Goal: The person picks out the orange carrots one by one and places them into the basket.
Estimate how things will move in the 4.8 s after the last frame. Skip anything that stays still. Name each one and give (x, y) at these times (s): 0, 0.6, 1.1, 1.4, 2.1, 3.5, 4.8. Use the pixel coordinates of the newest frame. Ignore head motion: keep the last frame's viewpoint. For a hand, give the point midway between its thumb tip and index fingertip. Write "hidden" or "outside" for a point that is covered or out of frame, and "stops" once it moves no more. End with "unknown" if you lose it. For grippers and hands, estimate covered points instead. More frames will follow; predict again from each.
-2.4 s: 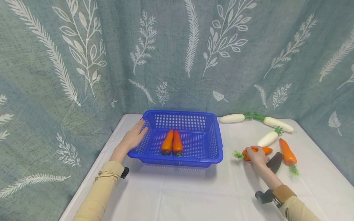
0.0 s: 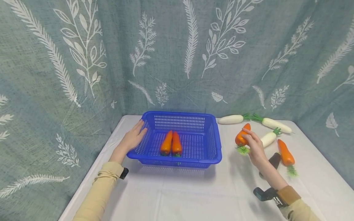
orange carrot with green top: (243, 135) (233, 134) (224, 129) (217, 127) (197, 125) (185, 138) (185, 145)
right hand: (234, 131) (224, 129) (217, 125) (210, 124) (190, 123) (175, 137) (179, 147)

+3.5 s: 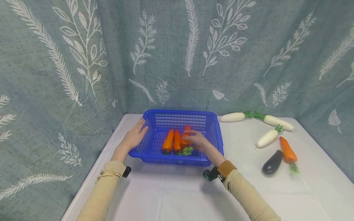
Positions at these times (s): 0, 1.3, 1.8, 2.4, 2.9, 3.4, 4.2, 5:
orange carrot with green top: (186, 136) (186, 143) stops
right hand: (176, 135) (180, 145) (182, 145) (183, 144) (184, 139) (186, 132) (194, 128) (221, 127)

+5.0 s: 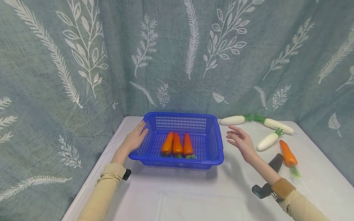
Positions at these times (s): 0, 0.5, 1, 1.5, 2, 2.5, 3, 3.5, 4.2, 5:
orange carrot with green top: (288, 154) (288, 154) (288, 154) (288, 154) (287, 154) (287, 154) (287, 154) (287, 154) (288, 152) (286, 140)
right hand: (221, 129) (247, 131) (288, 133) (288, 146) (277, 152) (276, 152) (276, 151) (277, 152) (278, 149) (274, 136)

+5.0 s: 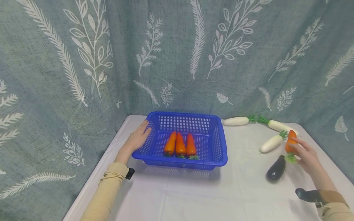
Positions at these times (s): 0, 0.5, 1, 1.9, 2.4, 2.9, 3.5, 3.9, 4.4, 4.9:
orange carrot with green top: (291, 142) (278, 139) (264, 135) (235, 129) (224, 126) (215, 124) (205, 125) (200, 126) (201, 136) (199, 144)

